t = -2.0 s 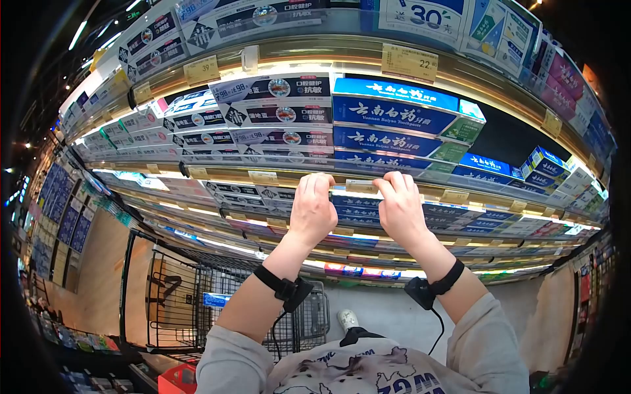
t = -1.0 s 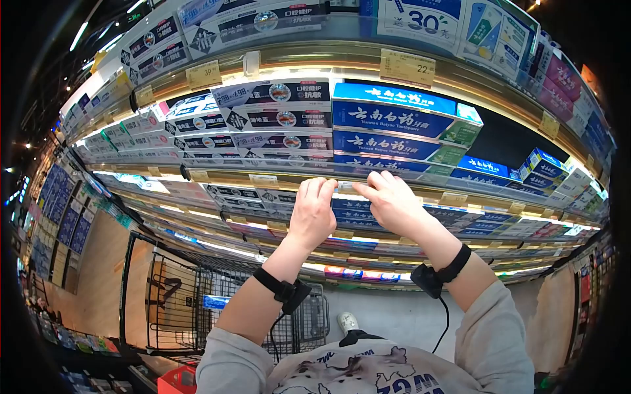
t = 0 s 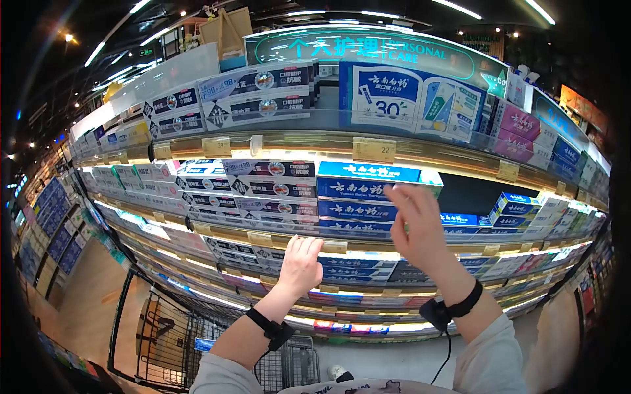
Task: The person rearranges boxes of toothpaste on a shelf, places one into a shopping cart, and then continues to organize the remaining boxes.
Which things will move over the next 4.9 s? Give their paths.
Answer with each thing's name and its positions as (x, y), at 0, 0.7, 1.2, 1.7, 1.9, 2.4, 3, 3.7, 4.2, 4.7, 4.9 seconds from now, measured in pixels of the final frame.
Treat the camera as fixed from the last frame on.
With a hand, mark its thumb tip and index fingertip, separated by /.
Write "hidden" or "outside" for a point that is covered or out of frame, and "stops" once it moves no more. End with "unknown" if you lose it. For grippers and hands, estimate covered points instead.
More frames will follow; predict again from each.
yellow price tag marked 22: (374, 150) (374, 150) (374, 150) (374, 151) (373, 150) (359, 149) (346, 147) (351, 147) (345, 148) (353, 148) (355, 148)
left hand: (316, 261)/(321, 242) (320, 218)/(330, 198) (320, 161)/(329, 136) (320, 157)/(326, 139) (316, 158)/(324, 141) (301, 158)/(315, 136) (303, 158)/(320, 136) (313, 155)/(325, 135) (315, 161)/(325, 141) (312, 159)/(326, 136) (317, 145)/(323, 116)
right hand: (398, 219)/(389, 190) (414, 165)/(410, 144) (413, 161)/(413, 148) (413, 164)/(400, 143) (401, 159)/(386, 143) (386, 155)/(369, 141) (375, 156)/(357, 141) (423, 164)/(410, 145) (363, 152)/(355, 144) (380, 151)/(363, 140) (445, 134)/(443, 101)

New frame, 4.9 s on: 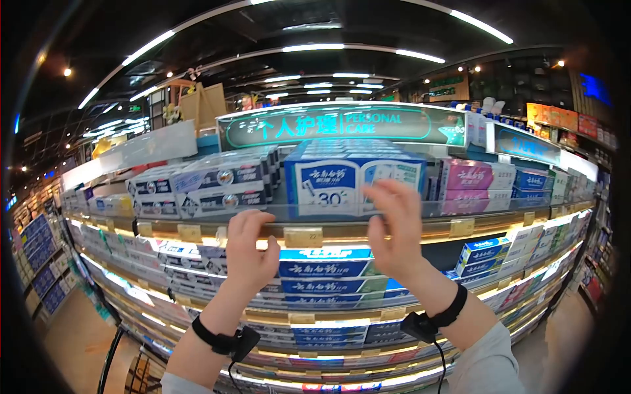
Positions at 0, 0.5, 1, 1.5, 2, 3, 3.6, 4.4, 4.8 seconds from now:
blue toothpaste box: hidden hidden outside outside outside outside outside outside (433, 362)
black wire shopping cart: (148, 372) (148, 372) (148, 372) (142, 392) outside outside outside outside outside
left hand: (268, 238)/(271, 214) (297, 188)/(272, 169) (254, 370)/(253, 360) outside outside outside outside outside (423, 381)/(426, 355)
right hand: (375, 219)/(368, 192) (419, 180)/(423, 153) (287, 303)/(274, 299) outside/(240, 389) outside outside outside outside/(413, 385) (461, 370)/(464, 348)

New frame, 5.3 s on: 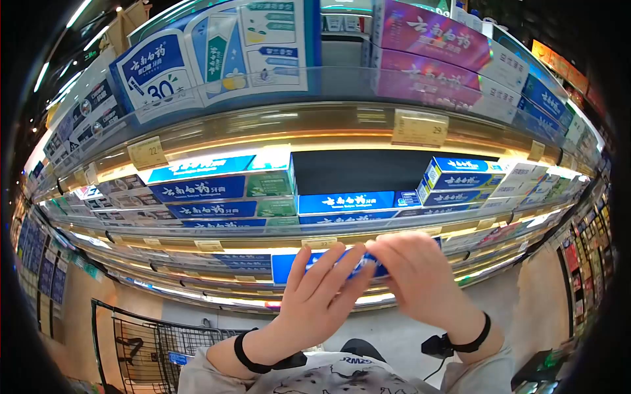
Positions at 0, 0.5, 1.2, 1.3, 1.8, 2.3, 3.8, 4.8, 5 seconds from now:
blue toothpaste box: (330, 266) (346, 203) (345, 194) (343, 193) (343, 182) (345, 182) (365, 187) stops
left hand: (354, 289)/(360, 268) (352, 259)/(356, 234) (316, 206)/(332, 178) (316, 203)/(330, 172) (314, 194)/(329, 169) (313, 198)/(330, 170) (363, 209)/(381, 175) unknown
right hand: (384, 277)/(376, 244) (395, 214)/(383, 181) (393, 206)/(382, 177) (392, 204)/(381, 176) (386, 196)/(378, 171) (384, 195)/(375, 170) (444, 198)/(433, 156) stops

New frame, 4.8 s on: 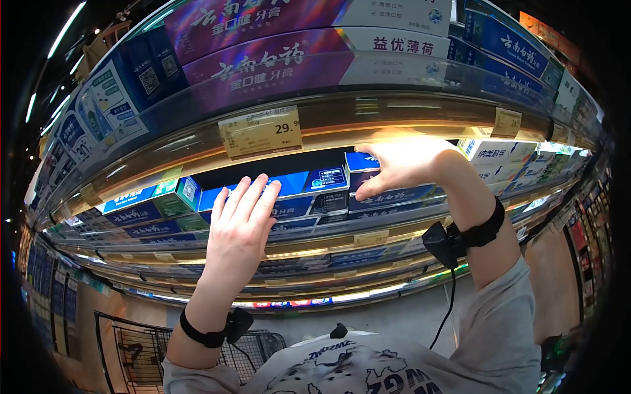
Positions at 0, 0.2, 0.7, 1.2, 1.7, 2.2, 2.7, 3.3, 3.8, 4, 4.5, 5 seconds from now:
blue toothpaste box: (280, 193) (280, 193) (280, 194) (266, 201) stops
blue toothpaste box: hidden hidden hidden hidden (180, 363) (180, 363) (176, 365) (164, 372) (174, 352) (191, 343) (240, 321) (191, 248)
blue and yellow toothpaste box: (394, 167) (394, 166) (393, 164) (409, 164) stops
right hand: (361, 199)/(362, 149) (360, 198)/(361, 148) (355, 196)/(362, 150) (451, 215)/(446, 195) (350, 305)/(341, 305) (232, 362)/(228, 361) (191, 369)/(184, 362) (159, 358)/(165, 368) (178, 327)/(181, 344) (199, 320)/(201, 333) (261, 339)/(239, 304) (247, 261)/(197, 224)

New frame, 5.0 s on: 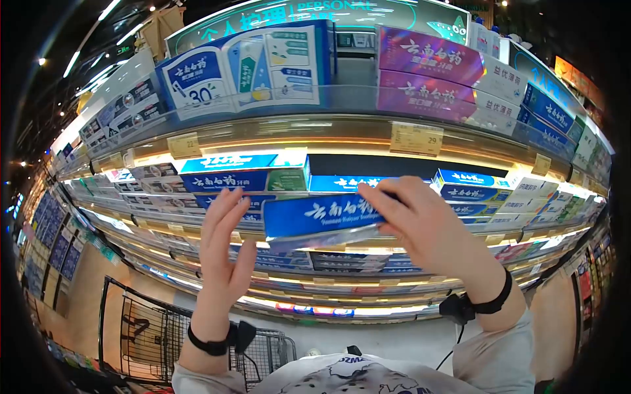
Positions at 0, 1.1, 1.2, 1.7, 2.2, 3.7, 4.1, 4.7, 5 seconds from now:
blue toothpaste box: (330, 217) (363, 170) (361, 170) (362, 174) (374, 173) (379, 173) (374, 170) stops
left hand: (254, 243)/(244, 199) (275, 185)/(277, 165) (281, 190)/(278, 165) (308, 193)/(292, 160) (315, 180)/(310, 168) (319, 182)/(322, 149) (321, 182)/(322, 147) (320, 192)/(325, 152) (319, 192)/(324, 151)
right hand: (384, 233)/(363, 192) (415, 192)/(388, 167) (414, 194)/(388, 169) (410, 188)/(383, 158) (428, 182)/(429, 167) (439, 189)/(442, 158) (439, 191)/(443, 154) (433, 194)/(432, 158) (432, 195)/(430, 157)

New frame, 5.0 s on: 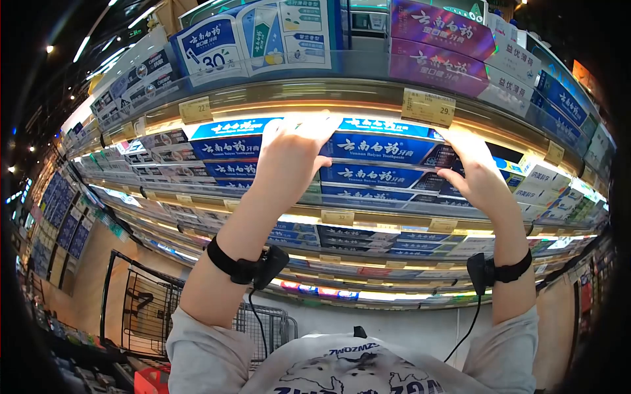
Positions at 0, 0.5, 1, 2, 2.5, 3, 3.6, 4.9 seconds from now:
black wire shopping cart: (168, 313) (168, 313) (168, 313) (128, 333) (122, 322) (94, 307) (31, 225) hidden
left hand: (329, 160)/(336, 118) (326, 160)/(336, 116) (276, 293)/(274, 283) (201, 357)/(197, 353) (163, 364)/(158, 358) (117, 337)/(112, 333) (83, 152)/(82, 119) (116, 98)/(155, 52)
right hand: (444, 171)/(442, 131) (451, 198)/(452, 162) (432, 256)/(425, 252) (243, 363)/(237, 356) (228, 347)/(227, 341) (182, 264)/(179, 260) (126, 162)/(120, 149) (160, 47)/(191, 29)

